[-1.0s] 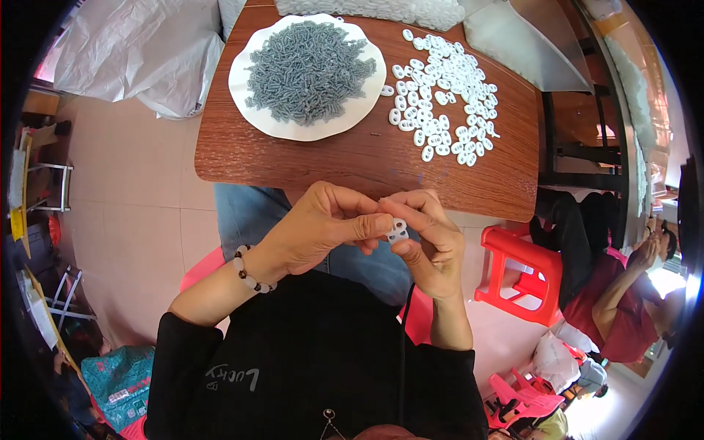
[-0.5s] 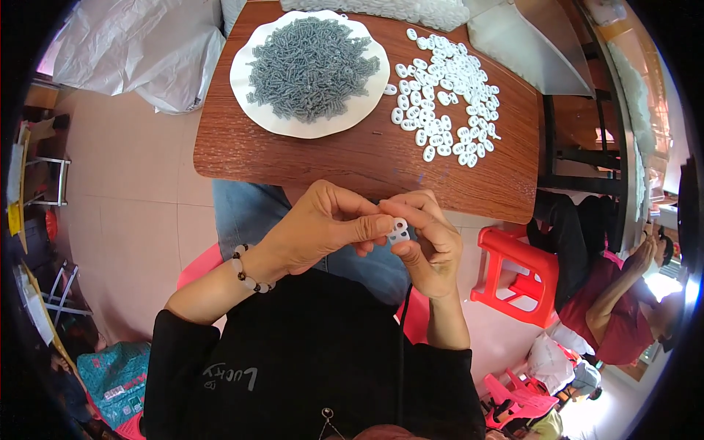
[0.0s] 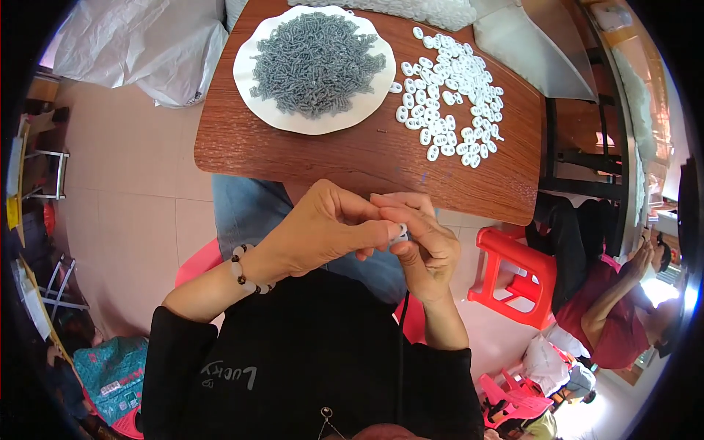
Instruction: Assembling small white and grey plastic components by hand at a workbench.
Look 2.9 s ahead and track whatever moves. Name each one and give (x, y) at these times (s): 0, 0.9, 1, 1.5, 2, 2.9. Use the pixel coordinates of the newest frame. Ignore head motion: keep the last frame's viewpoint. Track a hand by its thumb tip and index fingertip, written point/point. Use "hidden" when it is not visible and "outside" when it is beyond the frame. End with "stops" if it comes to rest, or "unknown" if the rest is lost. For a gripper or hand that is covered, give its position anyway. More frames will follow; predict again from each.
small white and grey plastic component: (399, 233) (400, 240) (401, 238) (397, 227) (400, 233) (399, 216)
left hand: (391, 231)/(394, 237) (396, 234)/(392, 250) (394, 233)/(392, 248) (390, 221)/(388, 238) (391, 228)/(387, 249) (386, 209)/(392, 232)
right hand: (387, 250)/(384, 208) (397, 254)/(384, 219) (393, 251)/(384, 217) (393, 239)/(381, 205) (398, 244)/(385, 214) (397, 231)/(388, 190)

